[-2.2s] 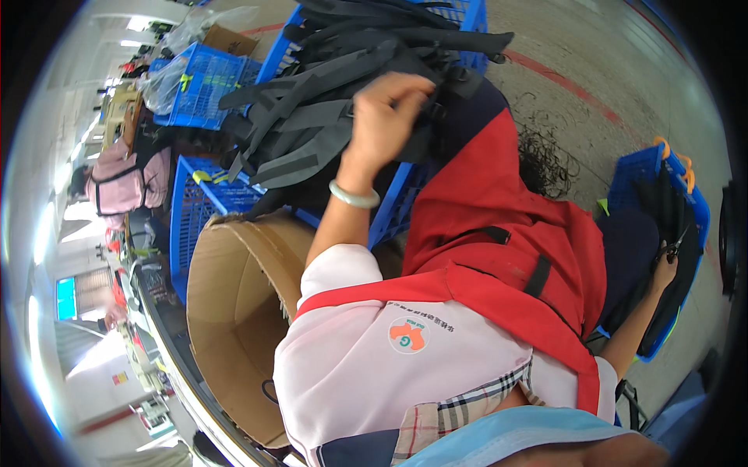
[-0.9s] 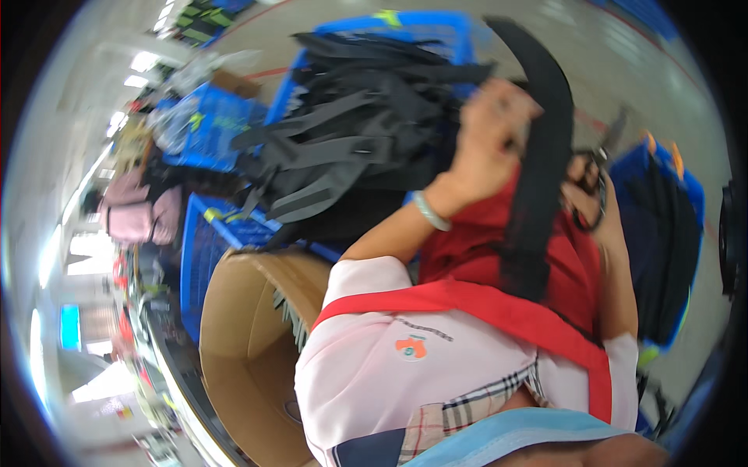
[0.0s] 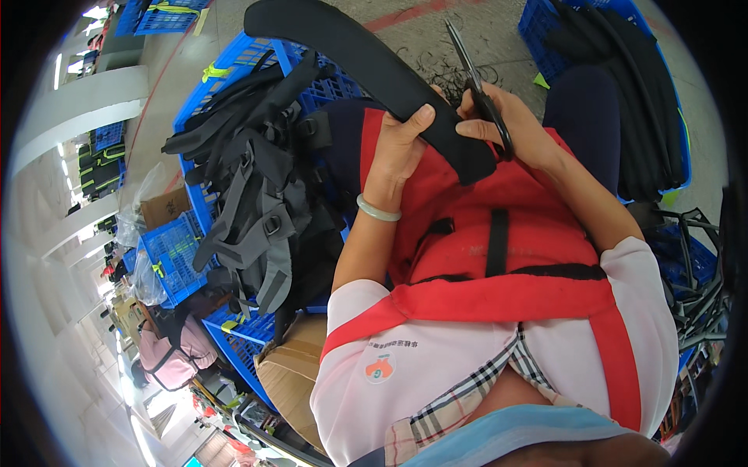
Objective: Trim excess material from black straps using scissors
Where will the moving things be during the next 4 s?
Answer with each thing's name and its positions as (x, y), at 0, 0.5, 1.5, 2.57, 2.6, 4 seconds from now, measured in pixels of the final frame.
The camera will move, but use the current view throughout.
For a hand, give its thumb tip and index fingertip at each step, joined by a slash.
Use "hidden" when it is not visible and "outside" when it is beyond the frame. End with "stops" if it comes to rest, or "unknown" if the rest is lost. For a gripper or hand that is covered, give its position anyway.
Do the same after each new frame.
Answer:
black-handled scissors: (476, 84) (481, 124) (466, 82) (513, 29) (512, 34) (580, 74)
black padded strap: (380, 72) (367, 93) (394, 59) (454, 69) (451, 69) (396, 52)
left hand: (431, 108)/(430, 90) (349, 76)/(342, 65) (416, 68)/(406, 52) (420, 38)/(420, 27) (407, 25)/(408, 14) (385, 54)/(372, 33)
right hand: (458, 125)/(468, 116) (478, 155)/(484, 139) (461, 115)/(472, 98) (482, 64)/(493, 59) (482, 69)/(493, 63) (541, 88)/(546, 80)

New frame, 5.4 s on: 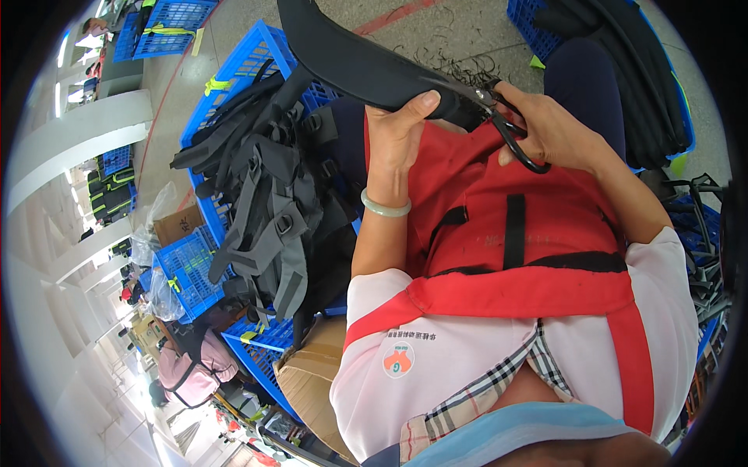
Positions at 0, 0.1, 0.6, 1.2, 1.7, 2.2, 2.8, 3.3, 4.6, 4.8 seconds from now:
black-handled scissors: (484, 99) (485, 100) (482, 101) (481, 102) (467, 95) (469, 99) (475, 99) (480, 107) (479, 103) (472, 104)
black padded strap: (362, 70) (360, 69) (369, 72) (381, 73) (363, 67) (376, 73) (384, 75) (371, 77) (385, 81) (381, 81)
left hand: (437, 94)/(420, 78) (437, 95)/(421, 79) (427, 96)/(413, 78) (405, 94)/(404, 76) (426, 99)/(414, 81) (421, 97)/(408, 81) (426, 100)/(417, 82) (404, 97)/(395, 80) (425, 105)/(415, 84) (414, 102)/(401, 82)
right hand: (496, 159)/(501, 110) (496, 153)/(504, 112) (492, 156)/(500, 110) (488, 146)/(504, 118) (482, 134)/(484, 97) (486, 154)/(490, 107) (495, 127)/(494, 106) (498, 154)/(495, 108) (497, 136)/(497, 109) (498, 140)/(491, 107)

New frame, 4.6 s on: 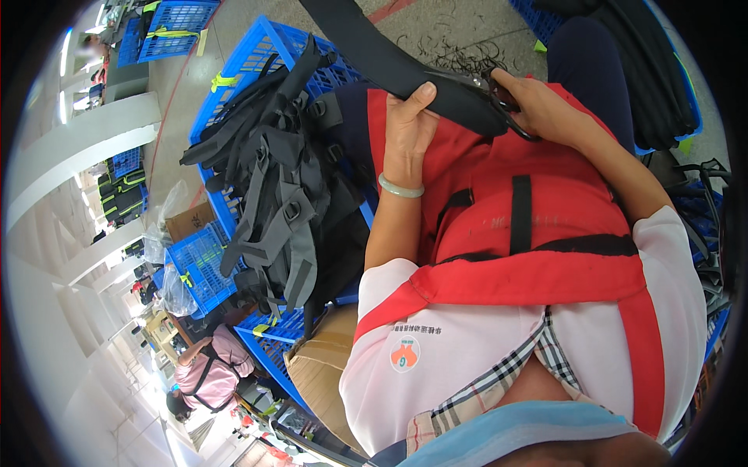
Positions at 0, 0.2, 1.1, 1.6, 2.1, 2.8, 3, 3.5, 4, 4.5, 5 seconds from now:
black-handled scissors: (480, 83) (473, 84) (469, 78) (473, 82) (474, 81) (468, 78) (471, 78) (488, 93) (483, 58) (474, 79) (474, 87)
black padded strap: (383, 64) (380, 65) (380, 61) (383, 66) (387, 66) (385, 63) (391, 63) (401, 65) (387, 71) (399, 73) (410, 84)
left hand: (425, 86)/(414, 66) (414, 83)/(400, 65) (419, 79)/(402, 60) (422, 83)/(406, 66) (423, 81)/(413, 67) (426, 78)/(412, 66) (431, 80)/(419, 65) (422, 77)/(419, 64) (397, 78)/(389, 65) (428, 83)/(412, 66) (417, 86)/(408, 72)
right hand: (501, 115)/(499, 88) (501, 119)/(492, 86) (491, 112)/(487, 83) (496, 113)/(492, 84) (494, 112)/(492, 85) (485, 104)/(485, 81) (483, 105)/(486, 85) (487, 121)/(491, 108) (501, 101)/(497, 71) (493, 116)/(487, 82) (491, 116)/(489, 88)

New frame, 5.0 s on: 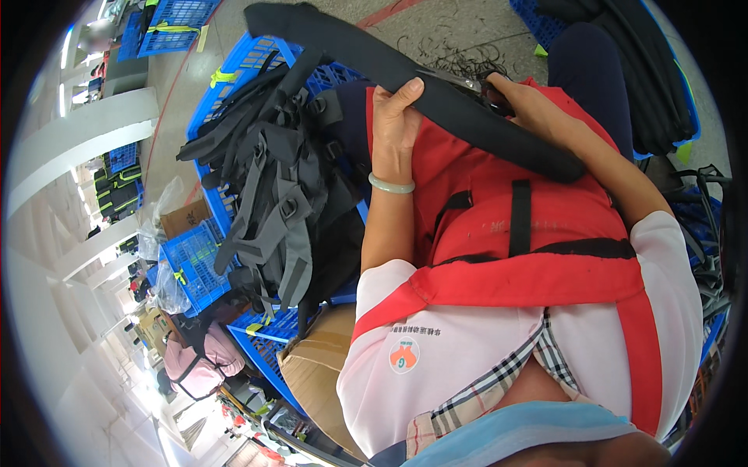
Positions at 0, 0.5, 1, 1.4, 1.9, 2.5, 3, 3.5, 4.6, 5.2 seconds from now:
black-handled scissors: (476, 86) (475, 87) (477, 84) (471, 87) (461, 79) (498, 58) hidden (613, 28) (517, 25) (511, 36)
black padded strap: (411, 82) (419, 87) (421, 88) (418, 86) (419, 87) (434, 86) outside (639, 26) hidden hidden
left hand: (419, 83)/(410, 69) (421, 87)/(413, 69) (418, 82)/(408, 68) (423, 82)/(411, 72) (422, 83)/(413, 70) (421, 57)/(414, 48) (449, 62)/(453, 53) (470, 77)/(471, 68) (282, 130)/(271, 125) (247, 152)/(245, 132)
right hand: (492, 116)/(490, 88) (485, 112)/(485, 90) (496, 122)/(491, 88) (480, 114)/(480, 91) (482, 109)/(474, 78) (484, 75)/(493, 62) unknown

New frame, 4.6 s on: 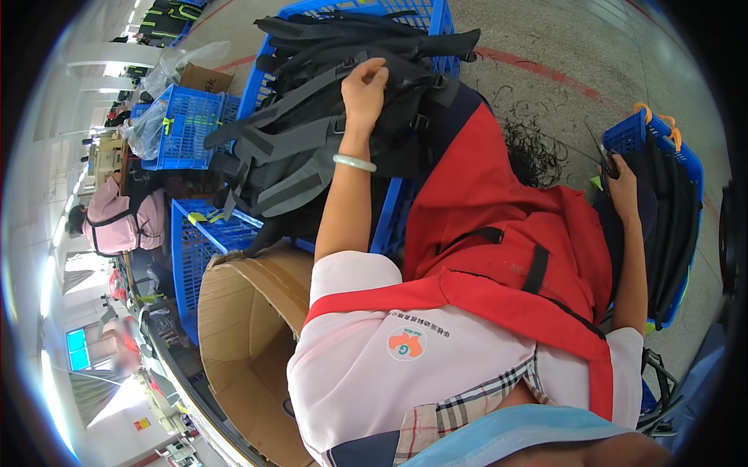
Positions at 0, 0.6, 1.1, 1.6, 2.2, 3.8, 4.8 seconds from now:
black-handled scissors: (605, 158) (597, 161) (598, 143) (567, 164) (561, 151) (557, 139) (578, 121)
black padded strap: (333, 79) (352, 68) (509, 87) (524, 86) (511, 90) (514, 90) (533, 83)
left hand: (389, 72)/(382, 61) (358, 62)/(371, 47) (512, 138)/(517, 115) (541, 150)/(546, 138) (525, 104)/(522, 89) (532, 99)/(525, 77) (547, 100)/(544, 76)
right hand: (605, 170)/(609, 157) (596, 173)/(602, 167) (563, 167)/(564, 164) (547, 185)/(562, 178) (546, 193)/(558, 175) (542, 167)/(559, 154) (565, 158)/(582, 144)

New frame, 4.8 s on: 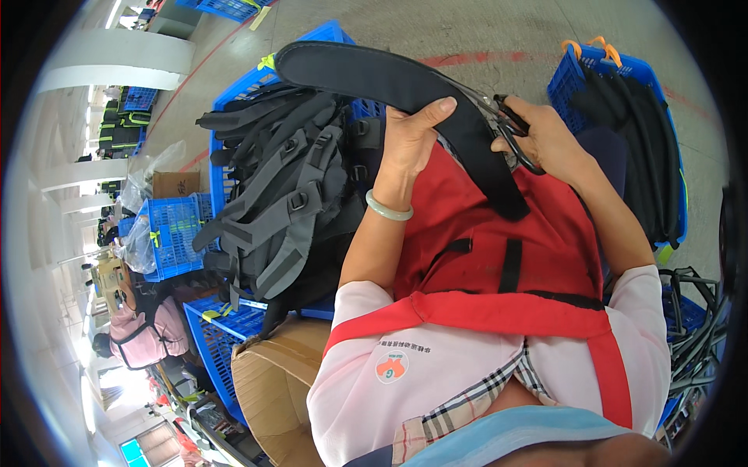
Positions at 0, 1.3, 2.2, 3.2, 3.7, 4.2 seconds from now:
black padded strap: (430, 96) (441, 93) (448, 96) (445, 97) (451, 107) (453, 111)
left hand: (449, 104)/(436, 83) (450, 93)/(436, 75) (439, 88)/(431, 69) (436, 86)/(424, 70) (442, 99)/(435, 80) (445, 102)/(438, 85)
right hand: (491, 149)/(506, 125) (500, 158)/(515, 113) (495, 140)/(512, 102) (482, 137)/(495, 108) (484, 150)/(499, 121) (487, 153)/(499, 125)

